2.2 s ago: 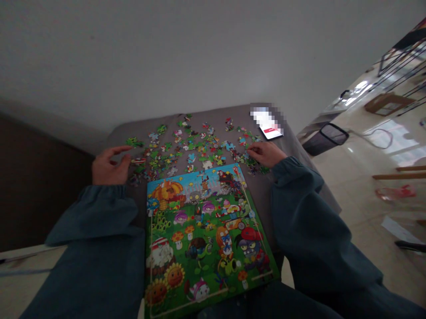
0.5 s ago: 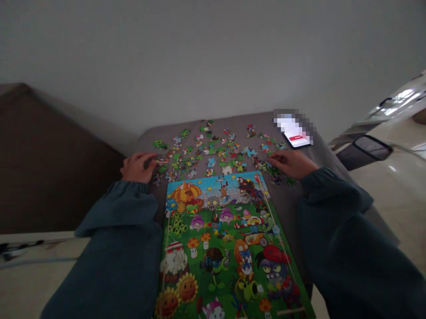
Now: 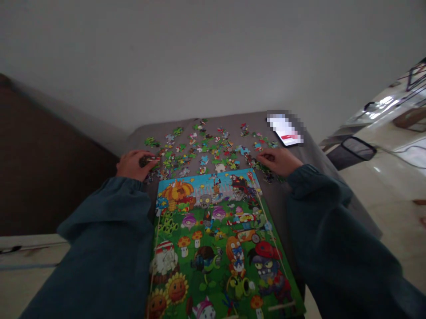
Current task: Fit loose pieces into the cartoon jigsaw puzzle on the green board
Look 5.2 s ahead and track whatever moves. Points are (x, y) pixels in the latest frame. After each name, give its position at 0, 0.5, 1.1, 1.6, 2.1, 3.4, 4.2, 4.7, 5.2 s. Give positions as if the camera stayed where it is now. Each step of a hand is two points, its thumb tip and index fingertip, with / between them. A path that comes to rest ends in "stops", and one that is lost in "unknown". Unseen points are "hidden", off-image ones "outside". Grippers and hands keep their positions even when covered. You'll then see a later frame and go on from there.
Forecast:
red-and-white striped puzzle piece: (153, 159) (155, 152) (175, 172) (175, 192) (185, 166) (203, 182) (226, 170) (225, 173) (224, 173)
whitish puzzle piece: (220, 167) (220, 167) (220, 167) (220, 167) (220, 167) hidden (218, 181) (217, 185) (216, 184)
left hand: (158, 159)/(154, 156) (154, 153)/(158, 148) (175, 173)/(177, 166) (174, 196)/(171, 191) (186, 168)/(183, 164) (202, 181)/(201, 180) (217, 181)/(217, 173) (217, 190)/(215, 181) (217, 190)/(215, 180)
right hand: (255, 158)/(256, 161) (257, 152)/(258, 154) (255, 155)/(255, 157) (255, 157)/(254, 159) (247, 161)/(243, 158) (216, 183)/(207, 182) (226, 167)/(223, 167) stops

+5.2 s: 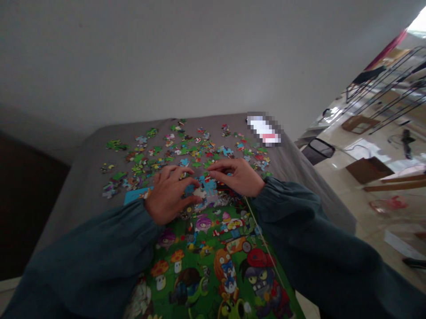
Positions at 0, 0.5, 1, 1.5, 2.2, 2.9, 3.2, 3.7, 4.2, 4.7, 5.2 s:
red-and-white striped puzzle piece: (208, 178) (208, 178) (208, 178) (207, 179) (202, 187) (203, 185) (202, 182) (203, 180) (171, 161) (91, 140) (87, 140)
whitish puzzle piece: (199, 192) (199, 191) (198, 188) (199, 191) (205, 200) (205, 197) (202, 195) (201, 193) (175, 174) (103, 152) (104, 149)
left hand: (201, 198)/(198, 187) (200, 194)/(200, 189) (199, 194)/(198, 181) (203, 195)/(200, 183) (211, 197)/(204, 166) (208, 193)/(201, 169) (207, 189)/(200, 169) (207, 187)/(199, 170) (178, 168)/(172, 154) (95, 147)/(83, 134) (93, 145)/(80, 138)
right hand: (208, 174)/(204, 174) (209, 174)/(204, 174) (210, 173)/(205, 173) (208, 175)/(205, 174) (202, 185)/(199, 183) (202, 186)/(204, 184) (204, 187)/(199, 182) (203, 189)/(194, 179) (227, 150)/(221, 142) (240, 147)/(233, 146) (234, 153)/(228, 153)

